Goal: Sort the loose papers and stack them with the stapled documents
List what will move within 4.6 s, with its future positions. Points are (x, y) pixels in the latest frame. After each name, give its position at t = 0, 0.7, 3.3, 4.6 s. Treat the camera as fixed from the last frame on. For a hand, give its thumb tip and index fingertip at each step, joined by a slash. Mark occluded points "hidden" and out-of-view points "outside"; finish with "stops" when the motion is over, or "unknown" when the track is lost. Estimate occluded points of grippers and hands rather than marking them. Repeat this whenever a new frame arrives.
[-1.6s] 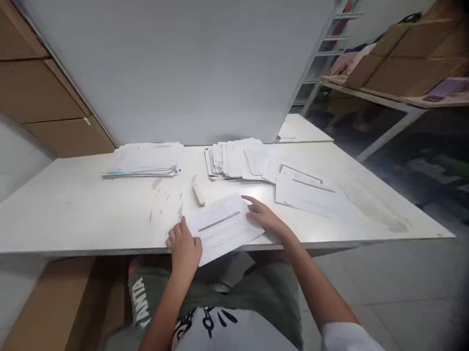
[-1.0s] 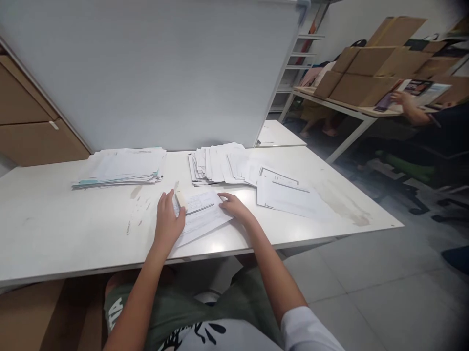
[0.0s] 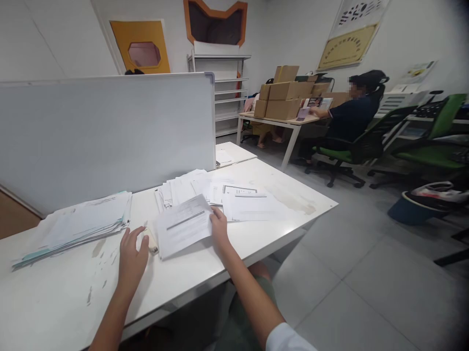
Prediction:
paper set with dark stripe: (183, 225) (153, 242) (98, 214) (86, 224)
paper set with dark header bar: (251, 206) (251, 206) (249, 209) (180, 250)
left hand: (145, 234)/(146, 229) (121, 263)/(119, 256) (91, 228)/(80, 223) (165, 266)/(163, 263)
right hand: (212, 216)/(206, 208) (189, 230)/(186, 225) (246, 208)/(247, 202) (211, 245)/(211, 231)

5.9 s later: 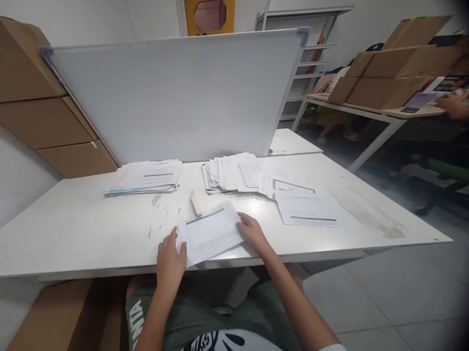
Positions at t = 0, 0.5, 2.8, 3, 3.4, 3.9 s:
paper set with dark header bar: (211, 232) (219, 219) hidden hidden (160, 163) (157, 162)
left hand: (182, 240)/(176, 227) (206, 228)/(202, 214) unknown
right hand: (239, 224)/(230, 215) (237, 219)/(230, 209) (231, 221)/(224, 216) (231, 218)/(226, 213) (236, 213)/(231, 209) (274, 193)/(284, 186)

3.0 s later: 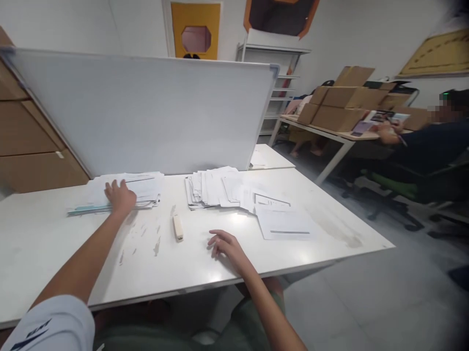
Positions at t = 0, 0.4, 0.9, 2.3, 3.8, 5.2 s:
printed forms with dark bar: (286, 223) (286, 223) (287, 219) (220, 228) (219, 233) (190, 272)
right hand: (215, 240)/(210, 234) (220, 234)/(215, 230) (257, 210)/(266, 202) (217, 227)/(218, 215) (248, 229)/(246, 221) (226, 248)/(221, 239)

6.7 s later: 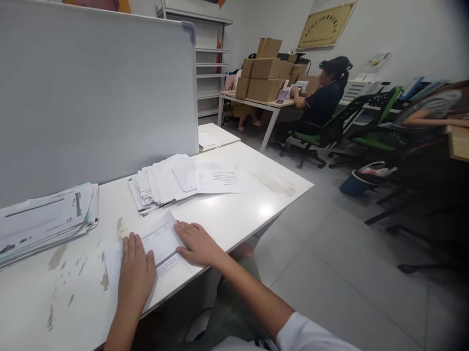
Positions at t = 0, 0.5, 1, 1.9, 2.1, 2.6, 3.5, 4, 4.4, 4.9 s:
printed forms with dark bar: (155, 252) (156, 278) (98, 260) (14, 235) stops
paper set with text paragraph: (221, 178) (221, 178) (221, 178) (221, 178) (215, 184) (221, 182) (152, 253) (156, 254) (153, 257) (143, 279)
left hand: (150, 250)/(136, 234) (144, 254)/(138, 236) (86, 267)/(78, 250) (87, 256)/(76, 243) (86, 254)/(74, 242) (77, 258)/(64, 250) (152, 257)/(150, 250) (142, 267)/(140, 257) (141, 264)/(141, 260) (117, 281)/(117, 276)
right hand: (176, 249)/(173, 225) (198, 243)/(189, 245) unknown

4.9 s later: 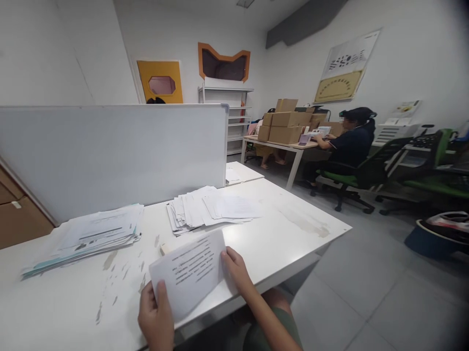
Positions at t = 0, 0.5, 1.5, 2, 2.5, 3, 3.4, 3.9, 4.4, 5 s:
paper set with text paragraph: (191, 273) (186, 295) (197, 276) (198, 273) (198, 253) (113, 216) (111, 232) (113, 224) stops
paper set with faint print: (233, 206) (233, 206) (233, 206) (233, 206) (233, 206) (233, 206) (233, 206) (236, 208) (253, 210) (250, 203)
left hand: (161, 282)/(158, 282) (154, 302)/(153, 290) (178, 275)/(171, 254) (173, 278)/(180, 260) (172, 276)/(164, 257) (176, 279)/(166, 262) (169, 280)/(165, 264) (171, 274)/(166, 258) (169, 275)/(165, 260) (163, 270)/(161, 258)
right hand: (222, 252)/(223, 262) (216, 268)/(218, 277) (221, 256)/(215, 252) (221, 255)/(216, 250) (226, 226)/(223, 218) (144, 219)/(144, 212) (148, 228)/(149, 215) (233, 216)/(240, 208) (242, 217)/(252, 210) (254, 213)/(253, 206)

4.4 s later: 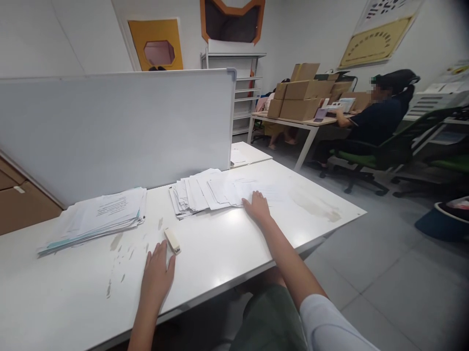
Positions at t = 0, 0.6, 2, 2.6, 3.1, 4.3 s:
paper set with faint print: (256, 193) (254, 186) (220, 263) (220, 250) (219, 250) (228, 248)
left hand: (172, 256)/(167, 242) (165, 252)/(163, 240) (201, 257)/(198, 249) (202, 243)/(201, 237) (202, 245)/(198, 232) (210, 267)/(193, 250)
right hand: (245, 200)/(255, 192) (257, 196)/(257, 189) (224, 332)/(210, 314) (275, 285)/(284, 275) (267, 286)/(258, 283) (255, 233)/(253, 227)

